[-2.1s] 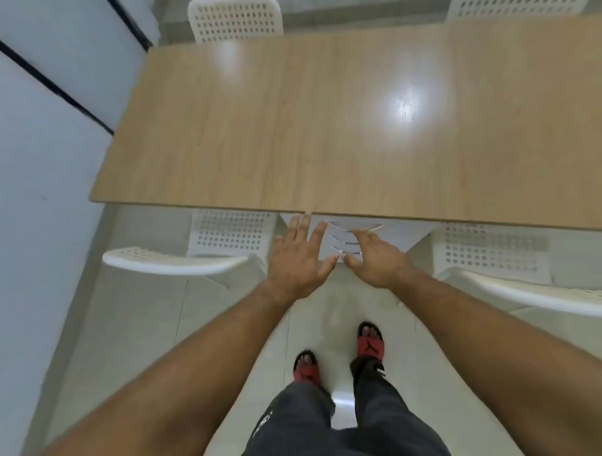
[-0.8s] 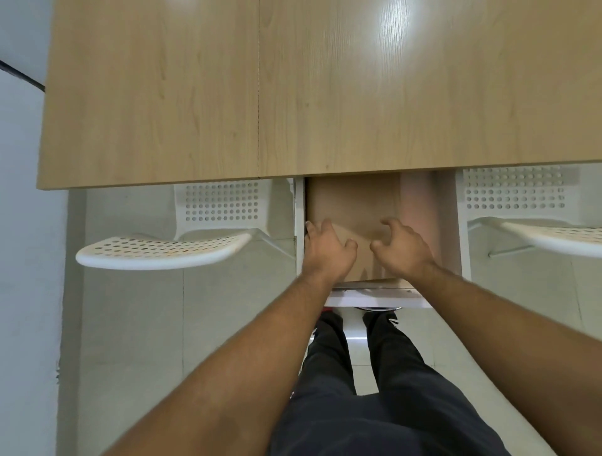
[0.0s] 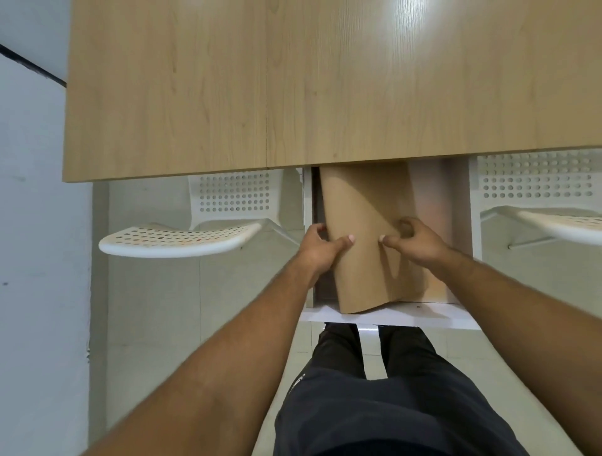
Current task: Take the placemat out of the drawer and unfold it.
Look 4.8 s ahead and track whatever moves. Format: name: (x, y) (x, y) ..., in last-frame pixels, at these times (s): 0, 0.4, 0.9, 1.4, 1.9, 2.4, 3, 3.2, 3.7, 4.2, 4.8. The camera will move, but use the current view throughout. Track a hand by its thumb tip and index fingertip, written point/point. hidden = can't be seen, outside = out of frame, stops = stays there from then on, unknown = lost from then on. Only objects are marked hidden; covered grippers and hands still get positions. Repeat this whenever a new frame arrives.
stack of tan placemats: (369, 237) (359, 268) (360, 231) (485, 92) (479, 23) (429, 31) (408, 9) (408, 18) (396, 38) (402, 37) (373, 39)
tan placemat: hidden hidden hidden hidden hidden hidden hidden hidden outside (414, 29) (383, 75)
left hand: (355, 236)/(330, 229) (326, 255)/(328, 247) (313, 223)/(314, 211) (367, 148)/(345, 97) (362, 32)/(370, 27) (331, 50)/(332, 55) (421, 129)/(411, 93) (411, 132)/(407, 96) (404, 87)/(403, 101) (422, 134)/(417, 137) (334, 60)/(294, 28)
right hand: (380, 234)/(400, 218) (387, 239)/(391, 244) (406, 193)/(397, 187) (503, 105)/(498, 99) (492, 62)/(481, 65) (468, 103)/(475, 86) (433, 104)/(433, 92) (422, 117)/(427, 105) (421, 123)/(419, 114) (459, 88)/(432, 111) (457, 134)/(442, 131)

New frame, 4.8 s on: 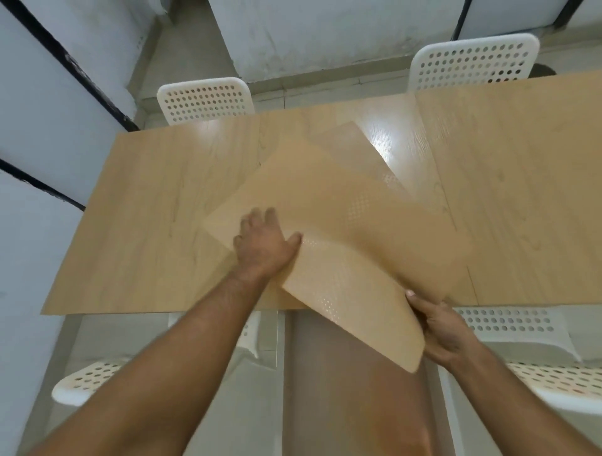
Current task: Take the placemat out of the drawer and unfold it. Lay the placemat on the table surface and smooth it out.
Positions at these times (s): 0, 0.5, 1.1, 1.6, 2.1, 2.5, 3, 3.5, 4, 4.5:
tan placemat: (339, 244) (320, 274) (566, 321) outside outside outside outside outside outside outside
left hand: (300, 233)/(270, 208) (222, 225)/(215, 232) (387, 239)/(382, 233) (591, 288)/(586, 290) (578, 217)/(557, 213) (534, 205)/(517, 205) (516, 222)/(489, 218) (555, 233)/(508, 220) (569, 233)/(518, 218) (571, 232)/(520, 218)
right hand: (404, 294)/(393, 289) (415, 295)/(402, 291) outside outside outside outside outside outside outside outside

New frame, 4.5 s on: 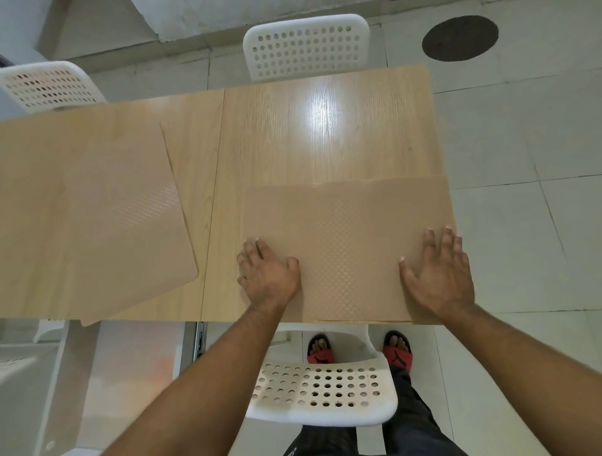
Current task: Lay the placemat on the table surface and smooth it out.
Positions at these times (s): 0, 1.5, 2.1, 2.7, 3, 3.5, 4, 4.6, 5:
tan placemat: (343, 251) (341, 260) (374, 261) (374, 262) (350, 263) (355, 257) (366, 255) (357, 215) (357, 215)
left hand: (289, 257)/(255, 240) (331, 269)/(315, 239) (305, 259)/(285, 233) (305, 241)/(299, 215) (318, 243)/(302, 214) (318, 242)/(303, 213) (317, 242)/(300, 211) (210, 309)/(193, 286) (81, 364)/(91, 353)
right hand: (405, 257)/(435, 231) (398, 272)/(405, 242) (311, 230)/(315, 202) (319, 223)/(320, 197) (394, 214)/(409, 188) (366, 239)/(382, 211) (362, 241)/(377, 212) (244, 307)/(236, 267) (123, 356)/(118, 319)

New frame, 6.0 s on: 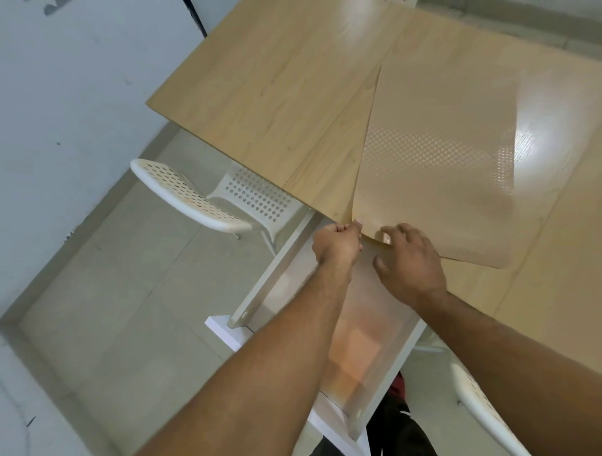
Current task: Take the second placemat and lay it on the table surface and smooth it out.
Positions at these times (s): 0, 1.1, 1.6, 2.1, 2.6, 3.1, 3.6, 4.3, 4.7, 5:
tan placemat: (435, 167) (350, 201) (117, 312) outside outside (86, 75) (188, 73) (231, 86) (230, 91) (227, 93)
left hand: (357, 221)/(356, 230) (235, 181)/(194, 180) outside outside outside (17, 29)/(28, 34) (142, 20)/(155, 23) (189, 62)/(185, 50) (187, 74)/(183, 58) (186, 77)/(184, 61)
right hand: (378, 254)/(382, 234) (441, 238)/(424, 230) (218, 266)/(215, 263) (30, 263)/(50, 248) (66, 138)/(85, 129) (137, 79)/(151, 76) (232, 94)/(258, 92) (265, 116)/(291, 107) (241, 124)/(268, 119) (237, 125)/(266, 119)

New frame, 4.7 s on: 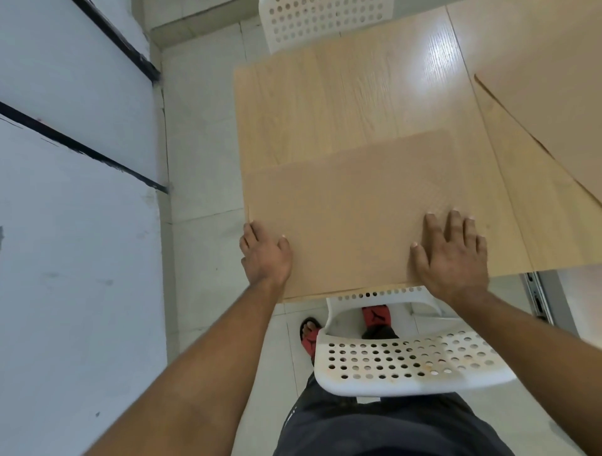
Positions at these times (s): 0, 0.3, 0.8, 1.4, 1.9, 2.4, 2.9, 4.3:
left hand: (281, 237)/(252, 223) (279, 241)/(253, 226) (275, 244)/(253, 226) (271, 245)/(250, 224) (384, 221)/(374, 198) (355, 239)/(346, 211) (311, 237)/(296, 209) (304, 216)/(300, 191)
right hand: (417, 243)/(434, 214) (417, 247)/(436, 216) (413, 249)/(434, 219) (411, 249)/(430, 220) (390, 176)/(400, 148) (399, 238)/(402, 208) (313, 212)/(313, 185) (394, 175)/(411, 147)

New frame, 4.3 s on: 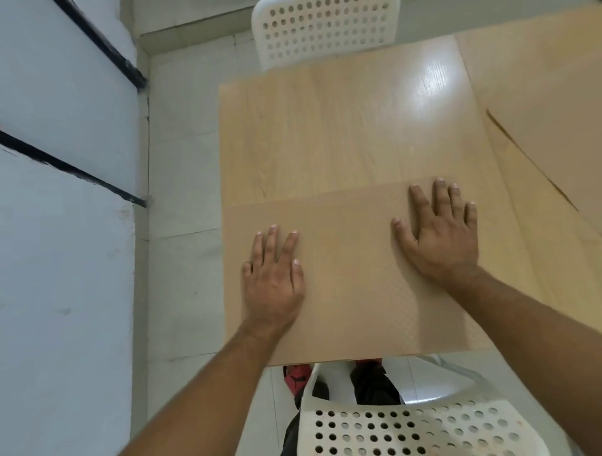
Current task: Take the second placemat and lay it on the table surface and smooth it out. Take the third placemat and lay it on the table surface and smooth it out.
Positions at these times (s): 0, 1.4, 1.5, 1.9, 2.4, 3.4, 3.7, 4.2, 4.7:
tan placemat: (348, 273) (352, 260) stops
left hand: (294, 262)/(290, 231) outside outside outside outside outside outside/(561, 198) outside/(541, 175) (462, 187)/(445, 192)
right hand: (400, 219)/(418, 186) outside outside outside outside outside outside outside outside

